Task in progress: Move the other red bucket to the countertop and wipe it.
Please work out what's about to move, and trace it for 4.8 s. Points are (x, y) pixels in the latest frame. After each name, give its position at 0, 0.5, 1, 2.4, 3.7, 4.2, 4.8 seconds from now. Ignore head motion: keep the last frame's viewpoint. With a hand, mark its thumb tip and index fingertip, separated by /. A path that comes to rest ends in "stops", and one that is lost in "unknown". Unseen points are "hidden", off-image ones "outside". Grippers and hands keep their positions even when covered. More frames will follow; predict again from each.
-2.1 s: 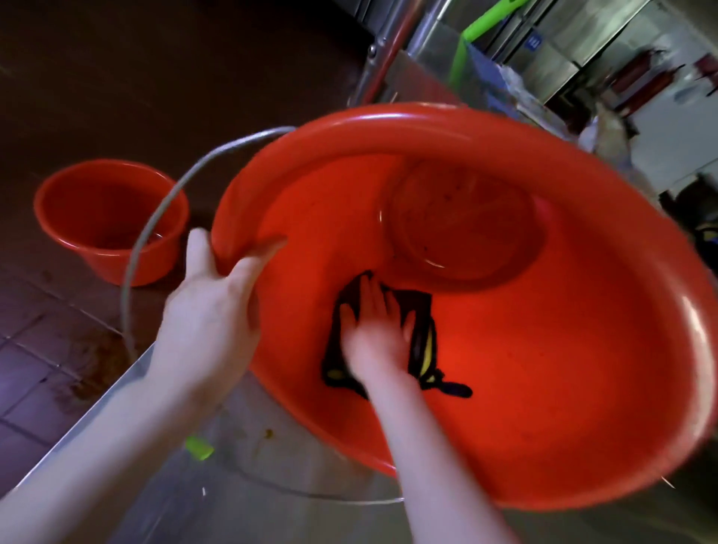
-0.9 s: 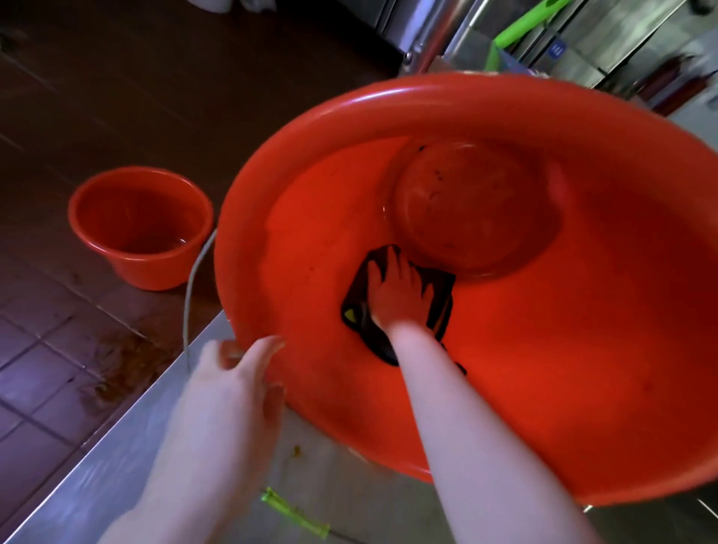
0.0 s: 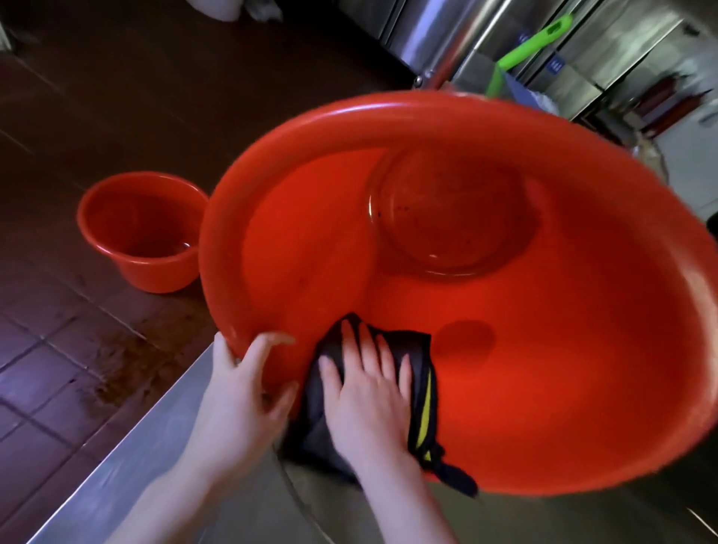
large red bucket with wire handle: (460, 286) (470, 300) (481, 303) (503, 327) (467, 297) (522, 342) (483, 295)
dark gray and yellow cloth: (365, 398) (394, 309) (375, 398) (372, 365) (372, 348) (458, 393) (399, 367)
left hand: (292, 386)/(298, 341) (264, 320)/(272, 252) (285, 375)/(300, 310) (312, 390)/(308, 339) (296, 377)/(297, 329) (318, 361)/(339, 313) (311, 374)/(317, 327)
right hand: (325, 359)/(348, 323) (370, 273)/(387, 253) (337, 363)/(353, 326) (333, 333)/(358, 288) (333, 321)/(354, 280) (407, 356)/(426, 322) (352, 343)/(370, 301)

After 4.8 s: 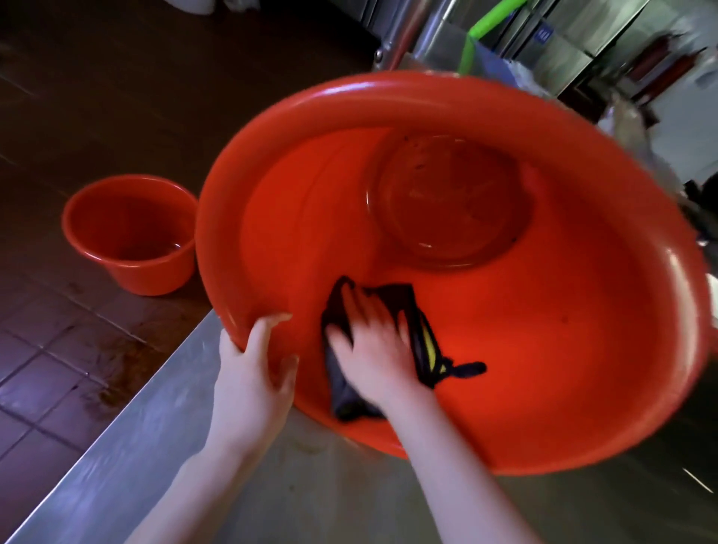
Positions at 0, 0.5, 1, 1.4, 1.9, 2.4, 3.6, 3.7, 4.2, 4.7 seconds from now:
large red bucket with wire handle: (454, 269) (560, 313) (563, 260) (631, 204) (593, 189) (600, 228) (610, 232) (616, 239) (640, 241) (630, 226)
dark gray and yellow cloth: (379, 348) (489, 391) (463, 257) (405, 234) (413, 207) (455, 284) (454, 301) (432, 312) (401, 264) (447, 223)
left hand: (289, 359)/(290, 313) (319, 293)/(363, 206) (316, 164)/outside (433, 86)/outside (389, 88)/outside (406, 81)/outside (421, 104)/outside (426, 106)/outside (452, 107)/outside (429, 103)/(557, 3)
right hand: (330, 327)/(347, 285) (454, 363)/(451, 344) (509, 226)/(512, 213) (383, 243)/(384, 202) (388, 228)/(381, 180) (455, 286)/(440, 276) (442, 302)/(433, 308) (413, 319)/(405, 334) (411, 239)/(399, 217) (414, 218)/(432, 179)

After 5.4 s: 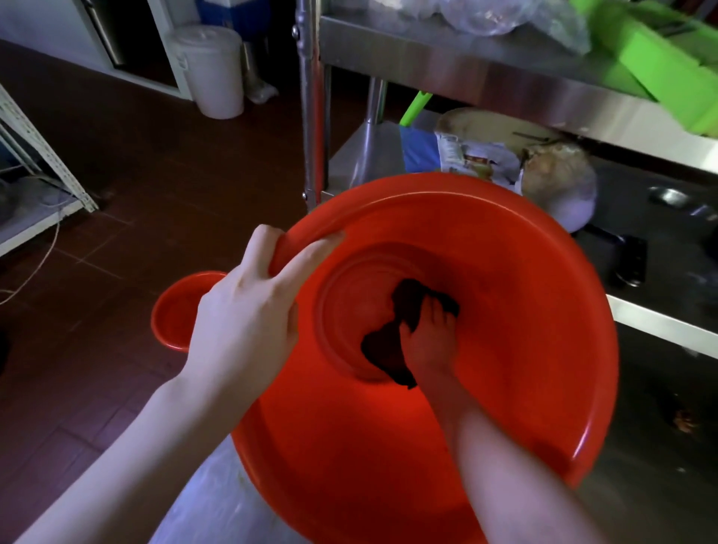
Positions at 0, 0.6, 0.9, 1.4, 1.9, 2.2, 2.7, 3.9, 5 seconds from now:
large red bucket with wire handle: (426, 359) (417, 357) (409, 353) (414, 359) (411, 348) (422, 354) (422, 341) (308, 367) outside
dark gray and yellow cloth: (406, 331) (394, 307) (375, 341) (416, 302) (353, 335) (380, 287) (385, 288) (433, 492) outside
left hand: (276, 298)/(328, 233) (268, 292)/(315, 227) (262, 296)/(308, 229) (267, 294)/(312, 229) (253, 305)/(294, 237) (255, 311)/(299, 247) (252, 309)/(296, 243) (221, 396)/(187, 330) (121, 419)/(157, 367)
right hand: (404, 323)/(430, 297) (385, 331)/(355, 314) (383, 382)/(369, 382) (418, 319)/(393, 291) (350, 368)/(330, 362) (367, 297)/(350, 265) (352, 304)/(347, 268) (460, 457)/(442, 423) (346, 501)/(345, 448)

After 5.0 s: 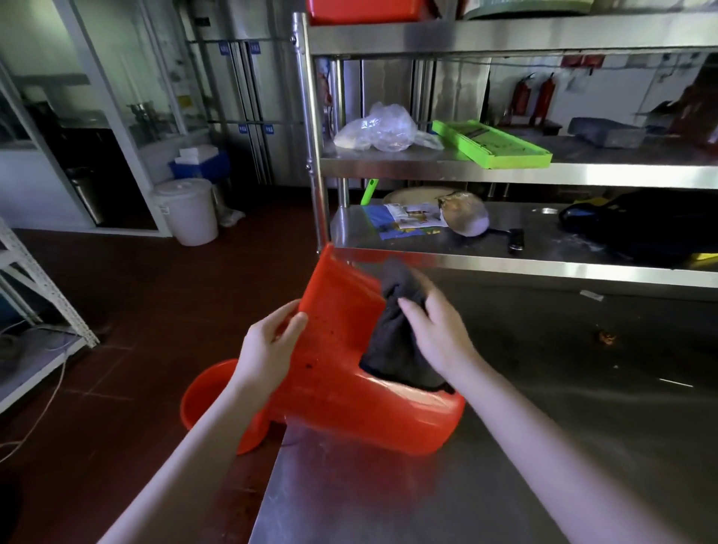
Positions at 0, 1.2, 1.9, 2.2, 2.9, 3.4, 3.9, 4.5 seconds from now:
large red bucket with wire handle: (357, 365) (378, 376) (378, 365) (377, 358) (381, 356) (384, 357) (391, 352) (388, 338)
dark gray and yellow cloth: (402, 334) (372, 360) (394, 356) (446, 341) (453, 343) (446, 340) (365, 349) (429, 333)
left hand: (301, 311)/(303, 299) (293, 313)/(306, 300) (302, 289)/(305, 285) (304, 285)/(309, 283) (305, 289)/(307, 283) (310, 345)/(309, 316) (307, 329)/(308, 310) (331, 349)/(319, 311)
right hand: (399, 298)/(394, 268) (338, 355)/(345, 324) (358, 358)/(364, 326) (414, 322)/(425, 305) (436, 322)/(446, 309) (422, 314)/(432, 306) (325, 356)/(325, 321) (397, 309)/(407, 300)

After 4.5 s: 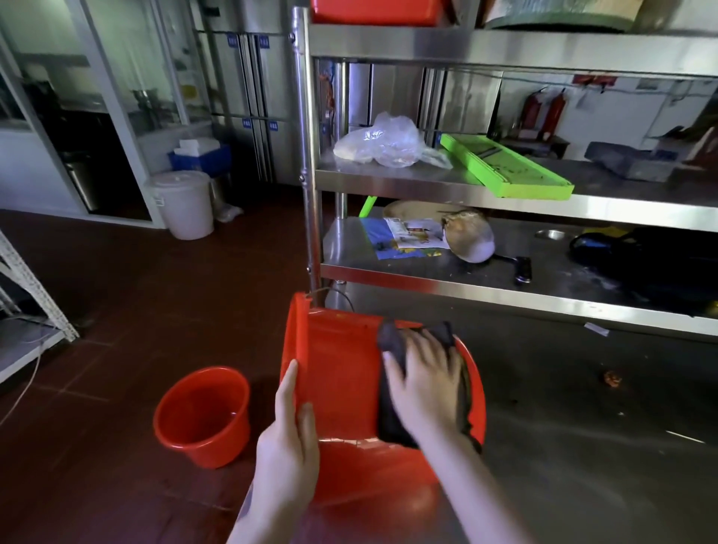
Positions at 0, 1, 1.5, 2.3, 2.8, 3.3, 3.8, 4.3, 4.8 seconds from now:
large red bucket with wire handle: (376, 398) (365, 396) (359, 390) (365, 419) (362, 421) (362, 430) (351, 430) (361, 428) (363, 421)
dark gray and yellow cloth: (424, 384) (339, 416) (424, 375) (335, 394) (389, 417) (321, 424) (362, 392) (344, 447) (329, 404)
left hand: (307, 408)/(297, 359) (304, 345)/(265, 313) (284, 363)/(269, 340) (251, 443)/(255, 403) (279, 356)/(234, 310) (256, 433)/(229, 387) (255, 469)/(224, 425) (286, 337)/(265, 295) (273, 399)/(266, 356)
right hand: (389, 353)/(401, 340) (297, 421)/(306, 374) (401, 346)/(416, 332) (294, 370)/(304, 343) (358, 393)/(373, 362) (271, 408)/(280, 367) (321, 358)/(332, 348) (302, 454)/(307, 398) (287, 381)/(298, 352)

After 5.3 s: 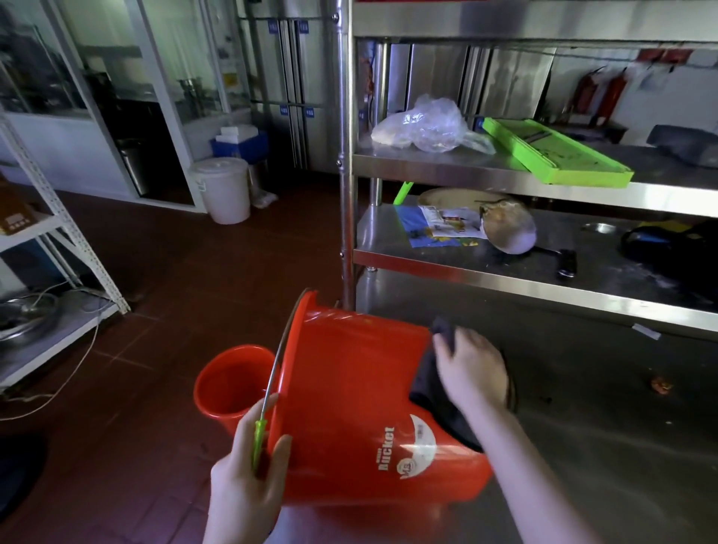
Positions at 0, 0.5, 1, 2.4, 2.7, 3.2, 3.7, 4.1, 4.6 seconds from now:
large red bucket with wire handle: (376, 406) (354, 396) (350, 397) (389, 409) (397, 411) (414, 413) (413, 423) (413, 427) (407, 420)
dark gray and yellow cloth: (458, 384) (344, 421) (385, 362) (469, 394) (370, 392) (495, 405) (439, 402) (388, 397) (488, 410)
left hand: (291, 444)/(279, 397) (282, 346)/(256, 318) (268, 412)/(258, 374) (293, 431)/(286, 379) (299, 418)/(302, 369) (335, 364)/(330, 319) (325, 415)/(321, 367) (316, 405)/(315, 370) (337, 365)/(324, 322)
right hand: (442, 334)/(449, 344) (303, 433)/(302, 390) (351, 323)/(364, 322) (456, 337)/(464, 346) (324, 369)/(337, 337) (487, 350)/(496, 352) (416, 360)/(426, 351) (345, 366)/(353, 340) (477, 357)/(487, 357)

